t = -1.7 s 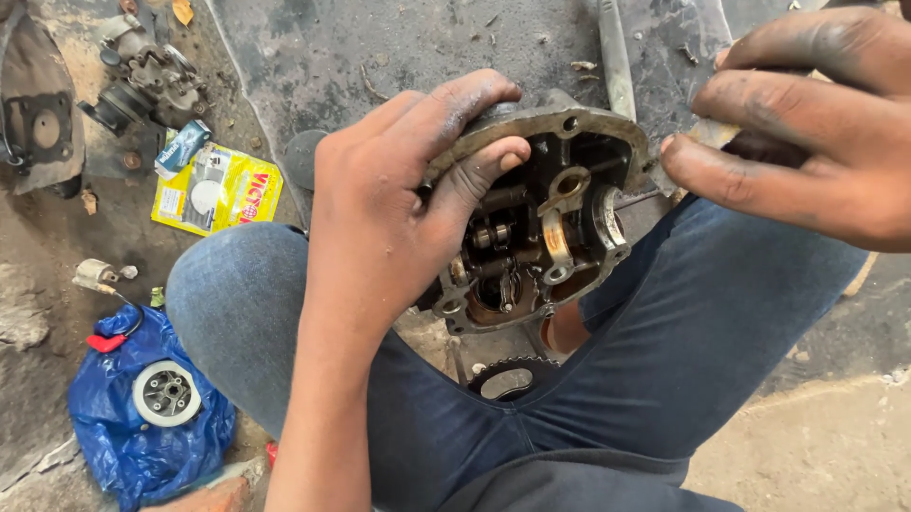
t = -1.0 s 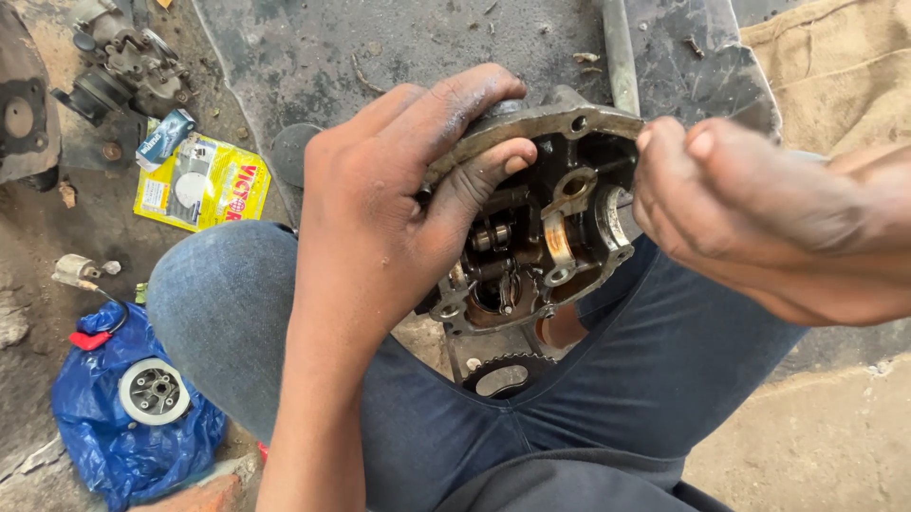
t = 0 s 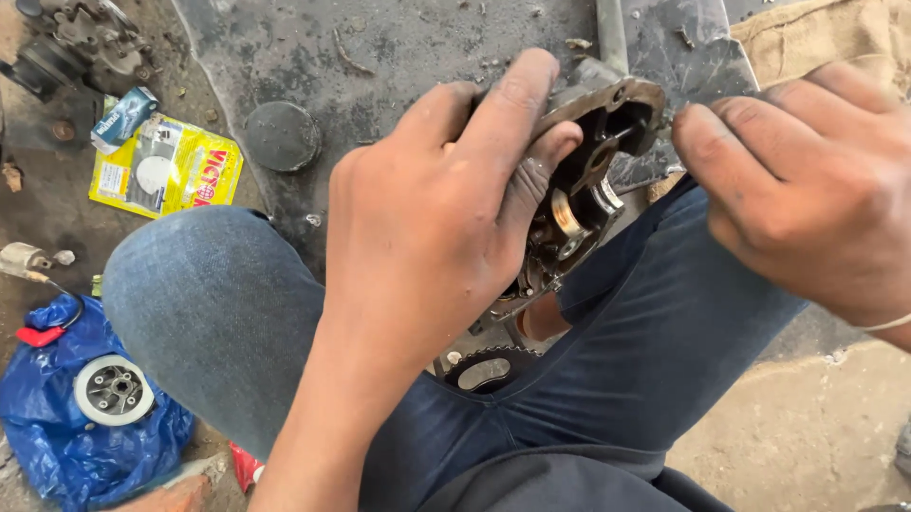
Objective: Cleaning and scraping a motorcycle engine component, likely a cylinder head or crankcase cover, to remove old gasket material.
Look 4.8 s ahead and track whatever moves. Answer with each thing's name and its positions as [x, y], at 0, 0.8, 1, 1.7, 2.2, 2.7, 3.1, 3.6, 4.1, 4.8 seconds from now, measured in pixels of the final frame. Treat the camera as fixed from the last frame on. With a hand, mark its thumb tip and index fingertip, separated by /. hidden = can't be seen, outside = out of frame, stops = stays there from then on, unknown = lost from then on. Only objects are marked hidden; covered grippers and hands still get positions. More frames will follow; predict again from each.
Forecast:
metal cylinder head cover: [576, 192] [585, 188] [567, 221] [550, 240] [559, 202] [561, 201] [569, 205] [518, 216] [496, 199] [491, 184]
flat yellowish scraper blade: hidden [689, 212] [683, 278] [769, 222] [694, 220] [669, 203] [804, 174] [789, 127] [721, 167] [698, 184]
left hand: [572, 143]/[546, 54] [556, 194]/[528, 128] [560, 267]/[543, 213] [499, 240]/[471, 186] [506, 213]/[477, 152] [517, 212]/[484, 146] [521, 226]/[501, 151] [441, 147]/[409, 89] [431, 106]/[400, 39] [419, 86]/[390, 38]
right hand: [713, 134]/[688, 113] [684, 134]/[663, 142] [680, 184]/[657, 193] [777, 198]/[796, 177] [639, 167]/[670, 144] [640, 159]/[669, 147] [725, 169]/[718, 172] [728, 133]/[721, 104] [713, 161]/[694, 148] [681, 179]/[681, 166]

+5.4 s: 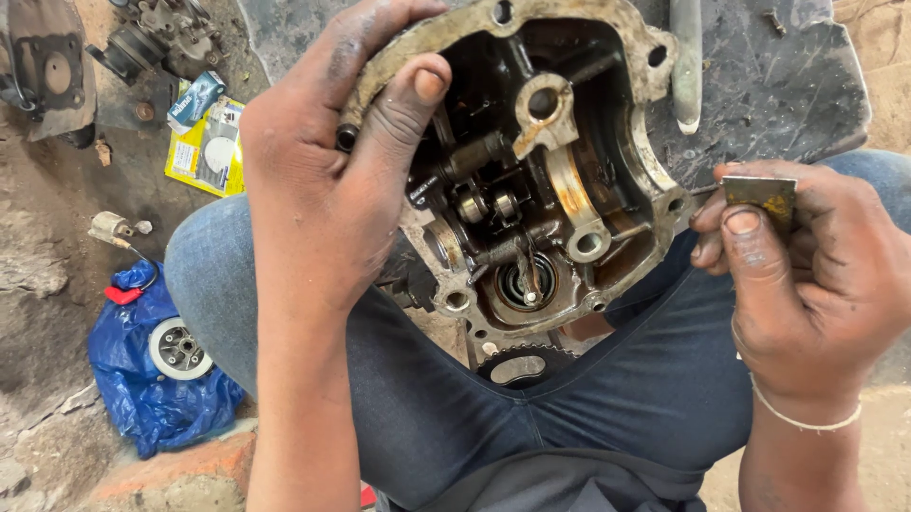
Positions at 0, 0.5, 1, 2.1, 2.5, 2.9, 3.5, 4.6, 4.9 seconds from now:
metal cylinder head cover: [527, 171] [517, 169] [524, 182] [525, 230] [531, 227] [539, 229] [519, 226] [551, 221] [566, 222]
flat yellowish scraper blade: [760, 203] [765, 217] [763, 209] [750, 196] [754, 200] [679, 217] hidden [648, 233] [646, 250]
left hand: [447, 70]/[424, 31] [413, 56]/[390, 20] [437, 88]/[415, 40] [510, 211]/[478, 128] [520, 212]/[489, 124] [524, 213]/[495, 130] [511, 226]/[493, 131] [548, 224]/[515, 141] [560, 229]/[536, 154]
right hand: [740, 198]/[743, 185] [746, 205]/[750, 190] [746, 198]/[751, 179] [734, 213]/[731, 196] [728, 216]/[742, 187] [712, 243]/[738, 213] [702, 235]/[674, 198] [650, 234]/[633, 213] [666, 248]/[629, 235]

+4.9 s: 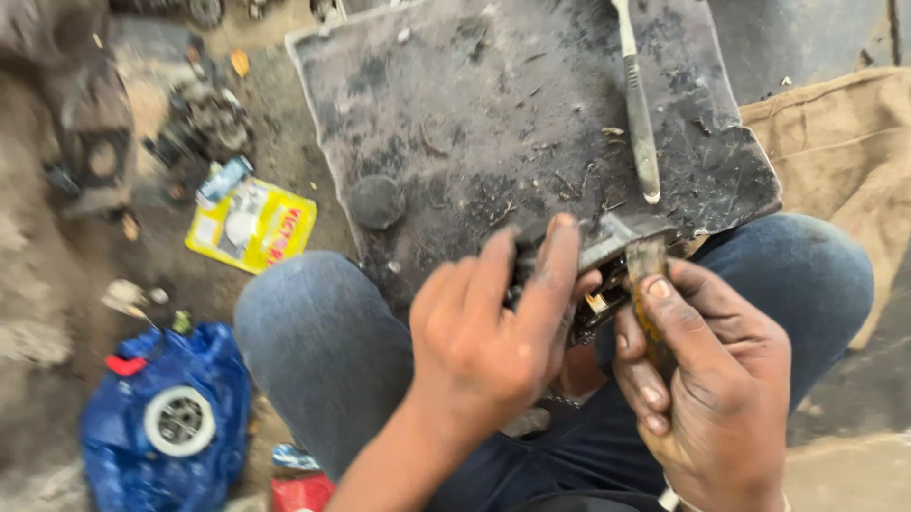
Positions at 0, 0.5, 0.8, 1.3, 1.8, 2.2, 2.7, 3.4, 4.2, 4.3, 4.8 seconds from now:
metal cylinder head cover: [595, 270] [644, 274] [620, 276] [562, 269] [567, 267] [556, 249] [532, 233] [526, 217] [526, 217] [527, 211] [513, 201]
flat yellowish scraper blade: [649, 292] [759, 289] [822, 287] [732, 258] [668, 232] [699, 251] [690, 221] [688, 219] [694, 226] [693, 224] [650, 251]
left hand: [588, 276]/[572, 219] [610, 284]/[600, 231] [576, 261]/[564, 209] [510, 216]/[495, 167] [514, 218]/[494, 168] [528, 247]/[499, 188] [540, 275]/[513, 211] [531, 252]/[500, 186] [475, 144]/[445, 100] [476, 146]/[443, 101] [461, 135]/[427, 106]
right hand: [665, 289]/[634, 280] [741, 277]/[728, 279] [846, 281]/[822, 281] [725, 247]/[729, 238] [689, 234]/[692, 214] [712, 236]/[693, 237] [710, 226]/[695, 226] [705, 223]/[697, 219] [705, 230]/[693, 240] [707, 226]/[696, 232] [649, 254]/[646, 250]

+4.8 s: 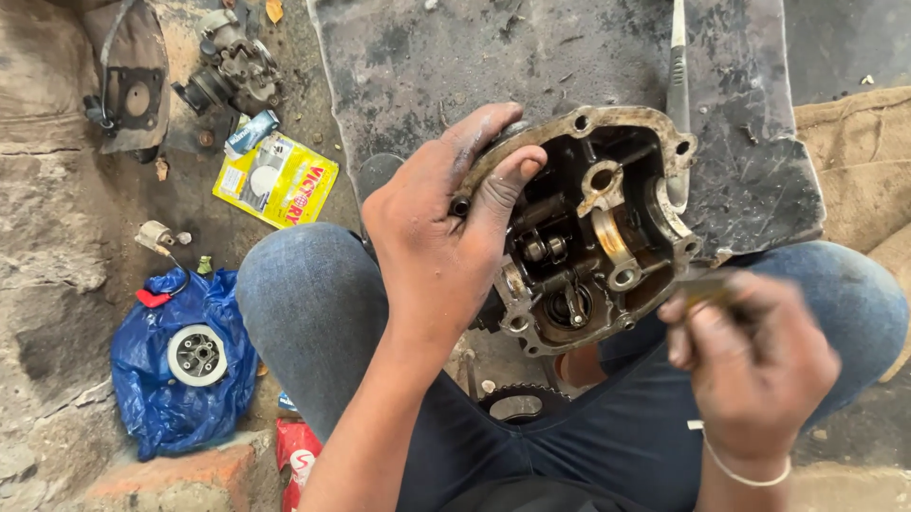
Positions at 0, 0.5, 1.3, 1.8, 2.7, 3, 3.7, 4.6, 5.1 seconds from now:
metal cylinder head cover: [576, 230] [593, 222] [603, 225] [608, 227] [629, 340] [626, 309] [718, 443] [458, 193] [419, 191]
flat yellowish scraper blade: [707, 294] [640, 322] [663, 292] [782, 294] [887, 204] [853, 147] [827, 163] [731, 217] [520, 253]
left hand: [532, 154]/[500, 118] [547, 159]/[514, 122] [568, 164]/[531, 122] [573, 179]/[526, 114] [569, 429]/[618, 457] [570, 402]/[616, 438] outside [371, 188]/[295, 135] [336, 179]/[257, 134]
right hand: [706, 298]/[703, 293] [635, 312]/[659, 307] [679, 297]/[696, 285] [753, 297]/[743, 296] [905, 187]/[825, 213] [844, 166]/[786, 191] [786, 164]/[747, 194] [743, 242]/[747, 210] [553, 274]/[546, 254]

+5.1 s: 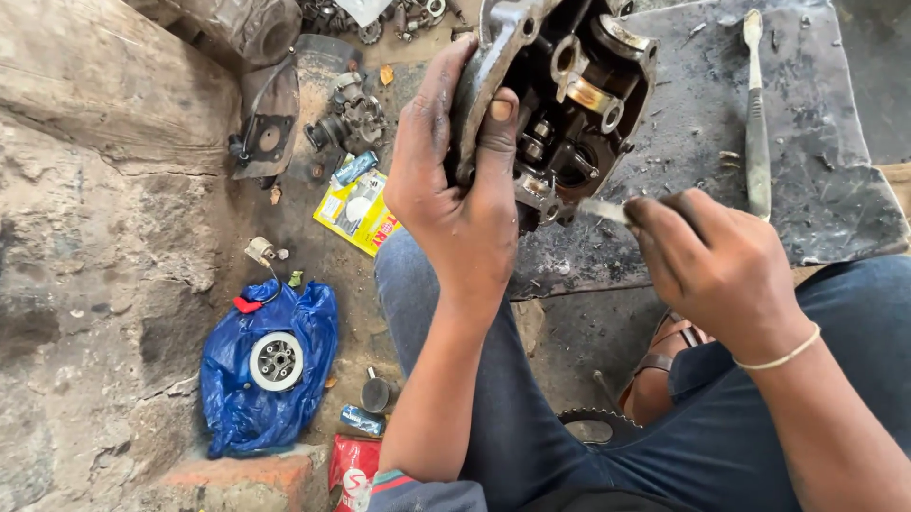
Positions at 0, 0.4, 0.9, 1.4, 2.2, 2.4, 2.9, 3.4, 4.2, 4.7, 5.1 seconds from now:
metal cylinder head cover: [562, 107] [583, 111] [588, 112] [615, 110] [609, 145] [612, 137] [616, 140] [618, 136] [643, 141] [628, 143] [618, 136]
flat yellowish scraper blade: [609, 212] [625, 195] [617, 200] [614, 211] [730, 188] [707, 187] [631, 213] [644, 220] [669, 181] [779, 158] [646, 293]
left hand: [506, 99]/[464, 64] [541, 98]/[495, 56] [551, 100]/[508, 56] [580, 111]/[543, 64] [561, 116]/[532, 71] [555, 108]/[526, 66] [553, 112]/[525, 74] [543, 115]/[514, 69] [594, 128]/[550, 81] [572, 120]/[539, 74] [562, 114]/[529, 74]
right hand: [637, 232]/[633, 209] [646, 207]/[646, 190] [644, 226]/[629, 189] [642, 243]/[631, 207] [718, 223]/[709, 200] [699, 222]/[692, 217] [628, 238]/[644, 210] [646, 232]/[664, 212] [645, 215]/[705, 184] [768, 183]/[757, 179] [675, 252]/[648, 215]

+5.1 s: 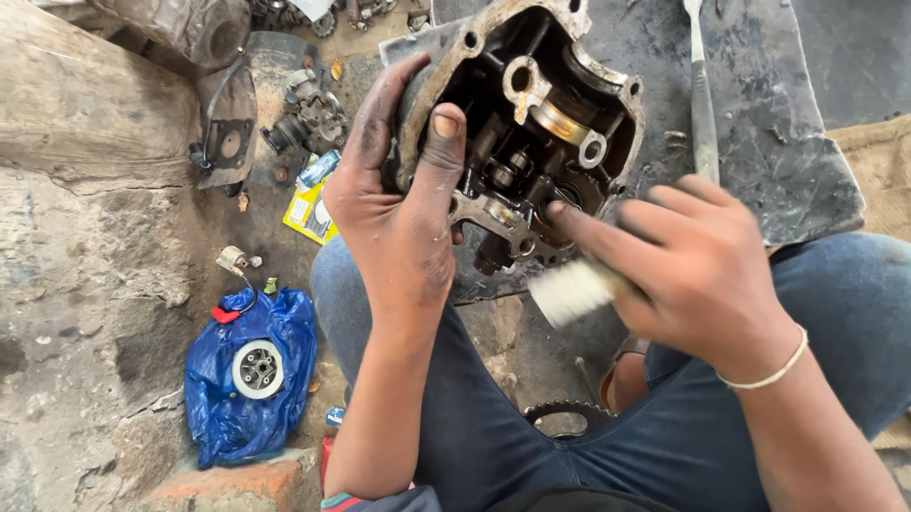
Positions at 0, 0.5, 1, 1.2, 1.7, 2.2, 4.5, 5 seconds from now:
metal cylinder head cover: [524, 131] [510, 117] [504, 121] [506, 128] [509, 125] [425, 103] [350, 75] [354, 88]
flat yellowish scraper blade: [581, 287] [623, 297] [588, 275] [559, 257] [559, 261] [901, 241] [743, 86] [743, 86]
grey and white toothbrush: [702, 88] [702, 88] [702, 88] [702, 88] [702, 88] [702, 88] [696, 76] [665, 53]
left hand: [460, 113]/[426, 75] [439, 107]/[403, 67] [433, 113]/[395, 69] [433, 120]/[392, 67] [433, 116]/[394, 64] [328, 108]/[295, 61] [266, 64]/[250, 49] [275, 79]/[260, 65]
right hand: [609, 242]/[575, 208] [596, 245]/[571, 190] [602, 242]/[562, 187] [601, 259]/[564, 198] [614, 262]/[561, 203] [831, 190]/[831, 128] [696, 8]/[709, 6] unknown

